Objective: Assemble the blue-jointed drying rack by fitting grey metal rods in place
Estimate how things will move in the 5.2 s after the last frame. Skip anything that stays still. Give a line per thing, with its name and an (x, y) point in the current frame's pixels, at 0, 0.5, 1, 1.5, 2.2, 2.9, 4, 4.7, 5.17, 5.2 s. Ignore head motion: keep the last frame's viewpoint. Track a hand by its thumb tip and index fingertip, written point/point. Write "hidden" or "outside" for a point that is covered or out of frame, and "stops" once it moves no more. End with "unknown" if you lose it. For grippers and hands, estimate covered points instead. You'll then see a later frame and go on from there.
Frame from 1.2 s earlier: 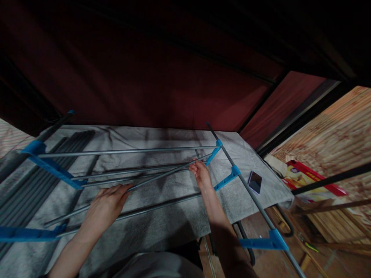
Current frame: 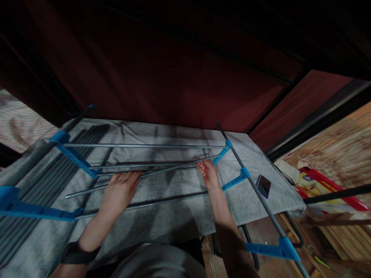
grey metal rod: (152, 173) (157, 180) (164, 188) (164, 187) (161, 186) (153, 187) (157, 130) (152, 189) stops
left hand: (139, 180)/(142, 175) (133, 189)/(142, 184) (142, 196)/(151, 194) (143, 195)/(151, 194) (142, 196)/(154, 187) (148, 207)/(161, 199) (145, 176)/(146, 158) (154, 194)/(169, 182) (151, 195)/(166, 184) (151, 195)/(165, 184)
right hand: (203, 160)/(204, 160) (200, 172)/(201, 172) (199, 180)/(200, 178) (199, 181)/(200, 177) (199, 179)/(200, 178) (199, 179)/(200, 178) (177, 192)/(175, 189) (191, 187)/(193, 185) (199, 181)/(200, 180) (200, 180)/(201, 180)

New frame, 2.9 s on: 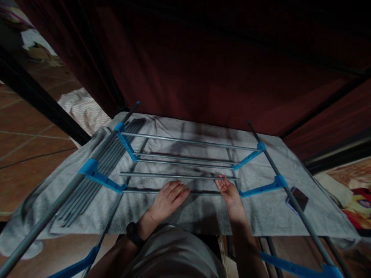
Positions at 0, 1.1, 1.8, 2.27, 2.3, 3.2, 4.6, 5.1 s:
grey metal rod: (180, 177) (196, 125) (179, 179) (177, 178) (177, 179) (187, 176) (182, 173) (182, 174)
left hand: (177, 194)/(188, 190) (182, 167)/(185, 150) (181, 184)/(194, 176) (178, 184)/(190, 176) (177, 184)/(190, 176) (150, 178)/(154, 176) (138, 167)/(133, 170) (135, 172)/(134, 168)
right hand: (222, 178)/(224, 177) (202, 186)/(200, 183) (215, 184)/(217, 183) (223, 180)/(224, 179) (223, 179)/(224, 178) (233, 179)/(234, 178) stops

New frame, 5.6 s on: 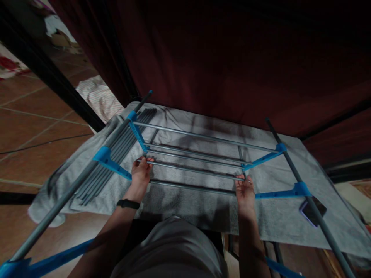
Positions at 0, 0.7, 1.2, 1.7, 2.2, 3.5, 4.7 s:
left hand: (146, 157)/(143, 159) (148, 159)/(141, 157) (149, 157)/(141, 157) (148, 158)/(141, 156) (149, 158)/(143, 156) (147, 159)/(141, 155) (157, 159)/(153, 160)

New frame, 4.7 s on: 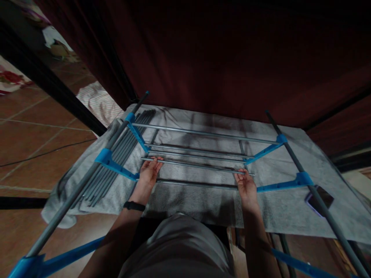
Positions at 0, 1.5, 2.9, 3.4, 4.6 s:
grey metal rod: (196, 166) (189, 163) (183, 156) (173, 142) (212, 158)
left hand: (158, 159)/(154, 159) (168, 161)/(164, 159) (189, 159)/(188, 151) (189, 150)/(188, 140) (200, 162)/(208, 155)
right hand: (244, 172)/(246, 172) (245, 171)/(248, 171) (241, 170)/(242, 170) (218, 175)/(216, 171) (219, 175)/(215, 171)

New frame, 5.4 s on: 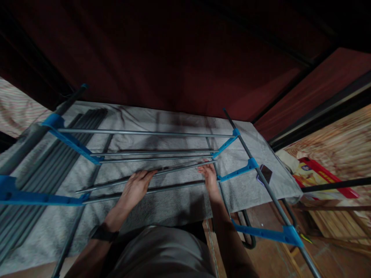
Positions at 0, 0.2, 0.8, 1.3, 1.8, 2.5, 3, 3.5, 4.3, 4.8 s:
grey metal rod: (157, 174) (157, 174) (167, 170) (169, 171) (167, 171) (165, 169) (160, 168) (158, 169) (164, 169) (164, 169)
left hand: (149, 179)/(157, 172) (150, 179)/(157, 173) (130, 178)/(136, 174) (124, 180)/(132, 175) (120, 180)/(125, 175) (112, 177)/(110, 173) (106, 174)/(97, 171) unknown
right hand: (204, 167)/(204, 162) (208, 164)/(207, 164) (214, 164)/(214, 165) (216, 165)/(217, 166) (215, 163)/(216, 167) (214, 164)/(216, 165) (214, 163)/(215, 164) (213, 163)/(215, 163) (215, 164)/(216, 165) (217, 165)/(217, 165)

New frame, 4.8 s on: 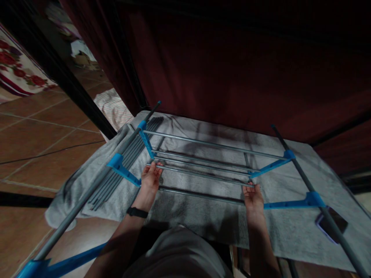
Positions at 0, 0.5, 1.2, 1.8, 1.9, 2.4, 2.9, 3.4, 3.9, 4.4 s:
grey metal rod: (199, 174) (198, 173) (194, 170) (185, 170) (184, 167) (186, 169) (201, 176) stops
left hand: (156, 163)/(153, 168) (169, 164)/(167, 164) (184, 166)/(180, 166) (179, 164)/(174, 168) (185, 167)/(181, 166) (191, 170)/(188, 168) (172, 166)/(172, 167) (167, 165)/(167, 168) (159, 165)/(159, 165) (160, 163)/(159, 166)
right hand: (256, 186)/(255, 186) (253, 184)/(255, 185) (243, 184)/(245, 184) (246, 182)/(247, 183) (245, 182)/(247, 183) (246, 183)/(248, 183) (253, 187)/(253, 186) (247, 187)/(251, 186) stops

